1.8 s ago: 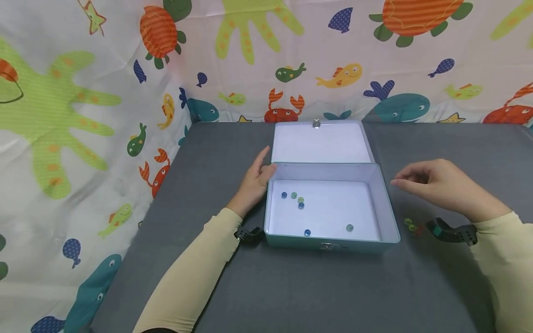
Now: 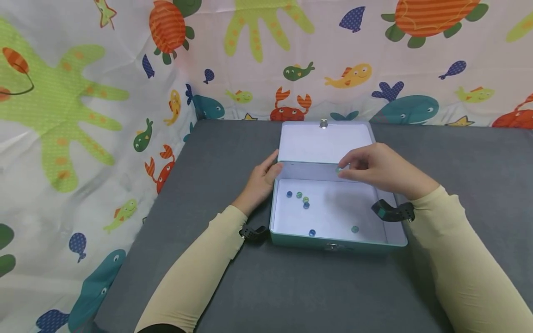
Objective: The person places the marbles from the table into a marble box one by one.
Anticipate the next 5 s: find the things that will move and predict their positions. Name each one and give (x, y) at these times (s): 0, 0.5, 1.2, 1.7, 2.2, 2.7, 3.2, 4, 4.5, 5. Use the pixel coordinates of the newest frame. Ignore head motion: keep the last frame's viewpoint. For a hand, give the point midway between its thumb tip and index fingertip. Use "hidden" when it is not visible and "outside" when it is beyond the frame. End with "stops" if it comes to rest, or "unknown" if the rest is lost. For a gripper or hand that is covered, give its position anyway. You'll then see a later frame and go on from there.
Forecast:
green glass marble: (339, 170) (328, 170) (312, 181) (314, 194) (316, 198) (323, 202) stops
right hand: (340, 174) (330, 173) (314, 184) (316, 194) (317, 198) (314, 194) (316, 189) (330, 177) (347, 177) (368, 182)

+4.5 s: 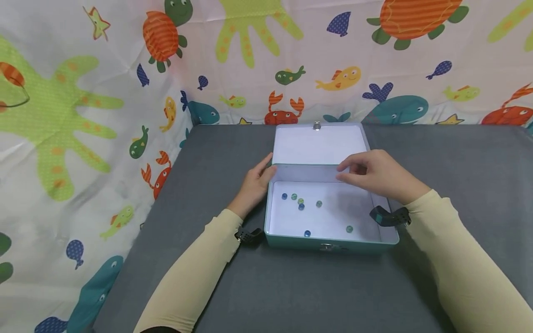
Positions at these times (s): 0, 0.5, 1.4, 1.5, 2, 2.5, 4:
yellow-green glass marble: hidden hidden (409, 223) (409, 223) (409, 223) (407, 221) (401, 191)
right hand: (338, 177) (359, 181) (385, 197) (390, 197) (400, 212) (404, 220) (404, 194)

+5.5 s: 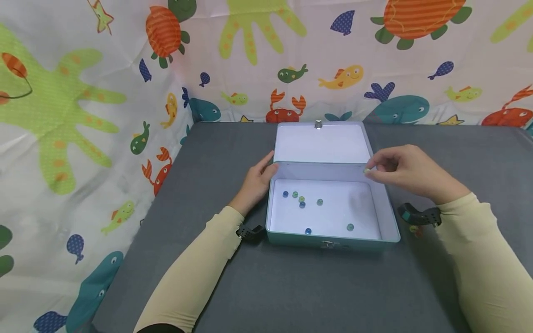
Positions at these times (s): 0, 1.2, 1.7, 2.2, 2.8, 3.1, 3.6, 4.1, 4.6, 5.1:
yellow-green glass marble: (366, 171) (318, 166) (309, 174) (311, 181) (310, 187) (309, 189) (309, 191) (324, 194) stops
right hand: (368, 174) (323, 169) (315, 177) (316, 184) (316, 189) (316, 193) (313, 196) (309, 190) (310, 175) (317, 168)

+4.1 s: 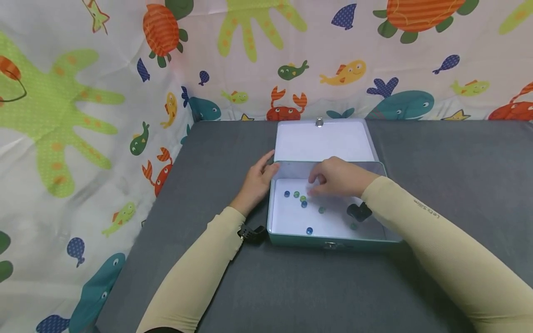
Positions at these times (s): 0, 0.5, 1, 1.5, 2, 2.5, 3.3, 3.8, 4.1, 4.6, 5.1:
yellow glass marble: hidden hidden hidden hidden hidden (421, 229) (421, 229) (421, 229) (421, 229) (420, 225) (421, 211)
right hand: (311, 190) (311, 174) (319, 167) (334, 173) (350, 180) (381, 189) (417, 204) (420, 220) (420, 226) (419, 226) (420, 214)

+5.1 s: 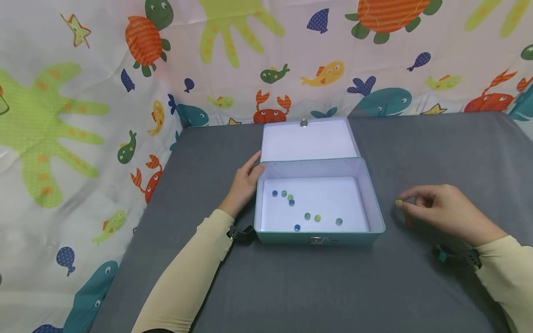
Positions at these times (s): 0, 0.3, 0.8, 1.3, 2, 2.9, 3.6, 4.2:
yellow glass marble: (399, 203) (394, 196) (383, 186) (368, 175) (360, 164) (333, 159) (311, 160) (300, 169)
right hand: (399, 206) (395, 200) (384, 189) (369, 178) (362, 167) (336, 163) (314, 164) (303, 174)

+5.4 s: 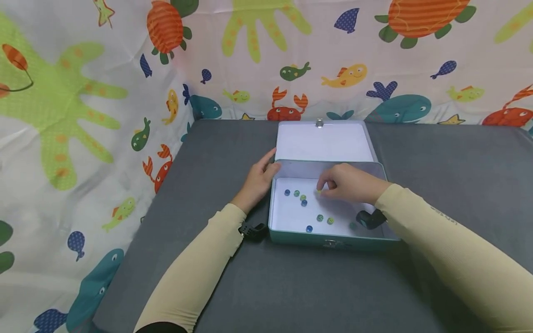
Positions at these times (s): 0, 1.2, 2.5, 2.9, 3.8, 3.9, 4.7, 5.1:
yellow glass marble: (317, 192) (322, 199) (344, 218) stops
right hand: (322, 193) (322, 198) (330, 187) (331, 184) (344, 187) (347, 188) (368, 190) (381, 193)

